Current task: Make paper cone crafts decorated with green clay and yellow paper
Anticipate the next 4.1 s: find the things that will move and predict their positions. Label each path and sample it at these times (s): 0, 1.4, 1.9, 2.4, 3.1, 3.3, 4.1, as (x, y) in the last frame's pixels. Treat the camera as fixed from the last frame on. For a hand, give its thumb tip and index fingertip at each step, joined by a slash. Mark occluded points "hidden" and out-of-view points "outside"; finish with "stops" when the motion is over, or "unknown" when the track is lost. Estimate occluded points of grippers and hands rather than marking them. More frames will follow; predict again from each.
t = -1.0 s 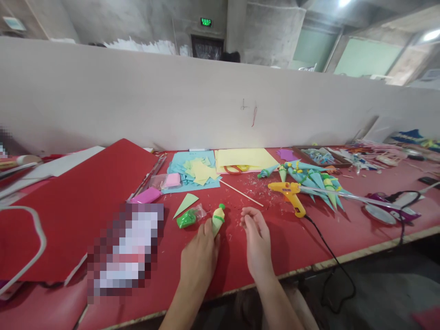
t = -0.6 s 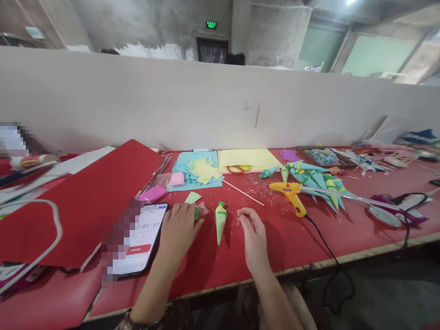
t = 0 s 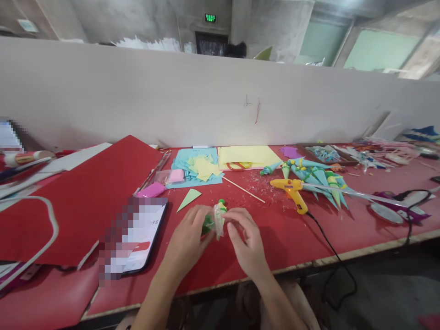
green paper cone with yellow swirl top: (221, 211) (221, 211) (221, 211) (221, 211) (221, 211) (217, 218) (159, 200)
plastic bag of green clay: (212, 221) (220, 231) (221, 232) (205, 220) (186, 216) stops
left hand: (209, 224)/(213, 216) (220, 235)/(226, 214) (223, 235)/(227, 217) (209, 222)/(208, 206) (221, 223)/(214, 215) (221, 230)/(213, 230) (165, 215)/(163, 224)
right hand: (231, 224)/(222, 218) (220, 234)/(216, 230) (225, 228)/(223, 230) (241, 215)/(235, 215) (232, 220)/(234, 225) (240, 216)/(233, 220) (241, 217)/(234, 216)

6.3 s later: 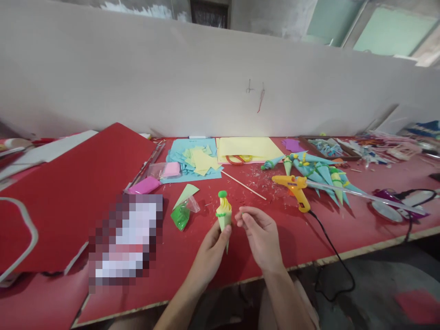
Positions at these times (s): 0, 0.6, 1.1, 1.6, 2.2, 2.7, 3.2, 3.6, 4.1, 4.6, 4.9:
green paper cone with yellow swirl top: (224, 215) (226, 219) (228, 220) (227, 222) (227, 222) (227, 221) (227, 222) (229, 223) (219, 214) (209, 203) (209, 203)
plastic bag of green clay: (182, 214) (182, 214) (182, 214) (182, 214) (182, 214) (182, 214) (182, 214) (182, 214) (182, 214) (193, 207) (195, 213)
small piece of green clay: (241, 216) (243, 211) (233, 221) (234, 220) (233, 220) (232, 220) (231, 222) hidden hidden hidden hidden
left hand: (233, 225)/(236, 216) (237, 230)/(240, 227) (240, 233)/(243, 226) (240, 233)/(244, 226) (239, 234)/(244, 230) (239, 233)/(243, 230) (239, 234)/(242, 233) (240, 236)/(242, 230) (224, 226)/(219, 224) (196, 213)/(190, 199) (196, 213)/(193, 204)
right hand: (243, 214)/(241, 210) (245, 214)/(242, 210) (235, 221)/(229, 219) (237, 221)/(229, 218) (236, 221)/(227, 217) (236, 222)/(231, 219) (236, 221)/(230, 221) (237, 222)/(234, 220) (250, 213)/(244, 213) (252, 214)/(247, 214) (251, 215)/(246, 217)

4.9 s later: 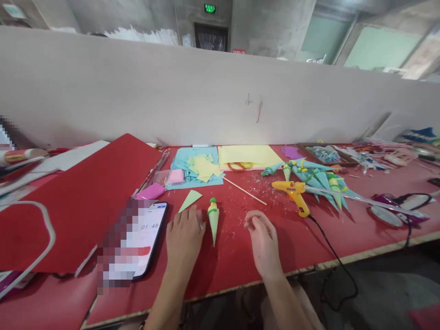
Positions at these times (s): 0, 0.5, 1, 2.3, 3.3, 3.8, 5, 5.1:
plastic bag of green clay: (199, 217) (217, 227) (226, 233) (223, 231) (219, 230) (220, 230) (185, 228) (185, 228)
left hand: (200, 217)/(197, 209) (217, 223)/(222, 202) (222, 228)/(230, 210) (217, 229)/(222, 227) (215, 229)/(218, 225) (210, 224)/(221, 211) (226, 227)/(233, 221) (225, 228)/(230, 224)
right hand: (252, 218)/(248, 220) (228, 240)/(218, 229) (227, 231)/(217, 227) (227, 231)/(223, 233) (228, 232)/(222, 226) (226, 229)/(218, 234) (231, 224)/(222, 231) (230, 225)/(220, 232)

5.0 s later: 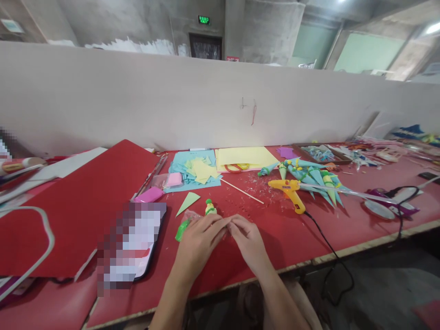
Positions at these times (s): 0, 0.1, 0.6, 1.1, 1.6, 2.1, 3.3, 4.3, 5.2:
green paper cone with yellow swirl top: (210, 209) (210, 209) (210, 209) (210, 209) (210, 209) (210, 209) (210, 209) (224, 226) (226, 232)
small piece of green clay: hidden hidden hidden hidden hidden hidden hidden (236, 216) (238, 225)
left hand: (224, 225)/(230, 220) (223, 226)/(227, 223) (217, 221)/(224, 216) (213, 221)/(219, 215) (214, 225)/(222, 215) (183, 217)/(172, 202) (214, 218)/(201, 203) (227, 231)/(227, 216) (236, 240)/(234, 228)
right hand: (228, 222)/(220, 229) (227, 223)/(218, 230) (239, 218)/(219, 221) (241, 217)/(225, 214) (228, 219)/(229, 222) (235, 216)/(235, 214) (237, 214)/(230, 216) (235, 218)/(231, 213) (240, 226)/(237, 226)

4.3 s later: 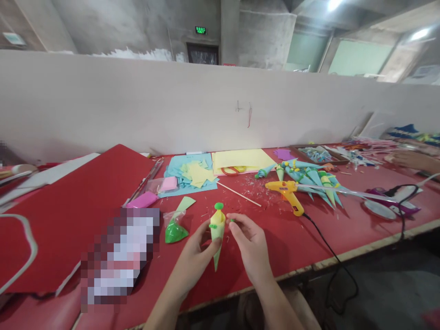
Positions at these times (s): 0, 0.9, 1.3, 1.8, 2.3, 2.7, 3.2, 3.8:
small piece of green clay: (232, 221) (234, 230) (232, 229) (230, 233) (232, 233) (230, 234) (226, 238) (222, 238)
left hand: (223, 236)/(223, 220) (232, 246)/(231, 233) (232, 248)/(229, 236) (234, 247)/(231, 236) (234, 246)/(231, 236) (235, 246)/(232, 235) (234, 248)/(232, 237) (228, 243)/(225, 237)
right hand: (230, 222)/(226, 217) (236, 231)/(232, 231) (234, 233)/(230, 231) (231, 235)/(229, 233) (234, 234)/(232, 233) (233, 235)/(228, 234) (228, 240)/(223, 237) (226, 241)/(219, 237)

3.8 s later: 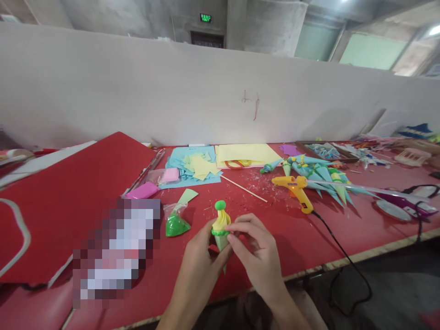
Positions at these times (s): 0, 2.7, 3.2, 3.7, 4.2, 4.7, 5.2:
green paper cone with yellow swirl top: (221, 233) (237, 226) (233, 225) (233, 227) (232, 217) stops
plastic bag of green clay: (177, 224) (177, 224) (177, 224) (177, 224) (204, 218) (220, 231) (220, 231)
right hand: (231, 236)/(223, 231) (233, 226)/(236, 204) (229, 228)/(235, 202) (231, 227)/(238, 203) (235, 225)/(230, 210) (233, 230)/(227, 224) (232, 228)/(221, 220)

